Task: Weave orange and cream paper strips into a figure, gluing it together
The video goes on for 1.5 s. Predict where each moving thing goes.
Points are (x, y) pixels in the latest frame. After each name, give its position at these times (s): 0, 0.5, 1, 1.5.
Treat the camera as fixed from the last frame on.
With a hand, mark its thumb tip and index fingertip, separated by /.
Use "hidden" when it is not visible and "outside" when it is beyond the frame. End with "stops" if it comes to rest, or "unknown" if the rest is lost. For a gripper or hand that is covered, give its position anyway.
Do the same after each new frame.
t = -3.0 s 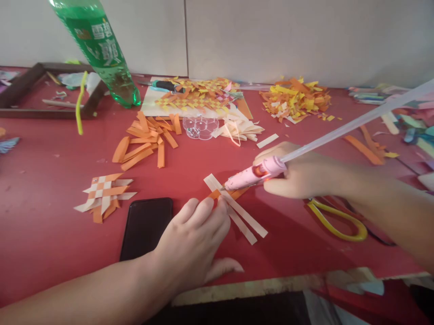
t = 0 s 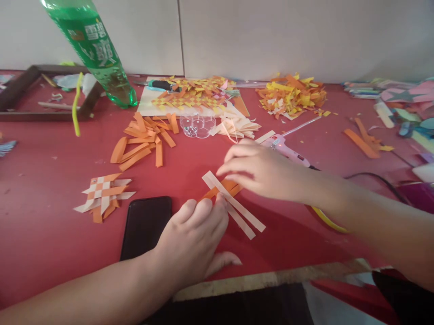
orange paper strip: (225, 185) (214, 193) (215, 192) (225, 183)
right hand: (229, 172)/(219, 177) (221, 188)/(219, 197) (218, 189)/(214, 197) (226, 187)/(221, 197)

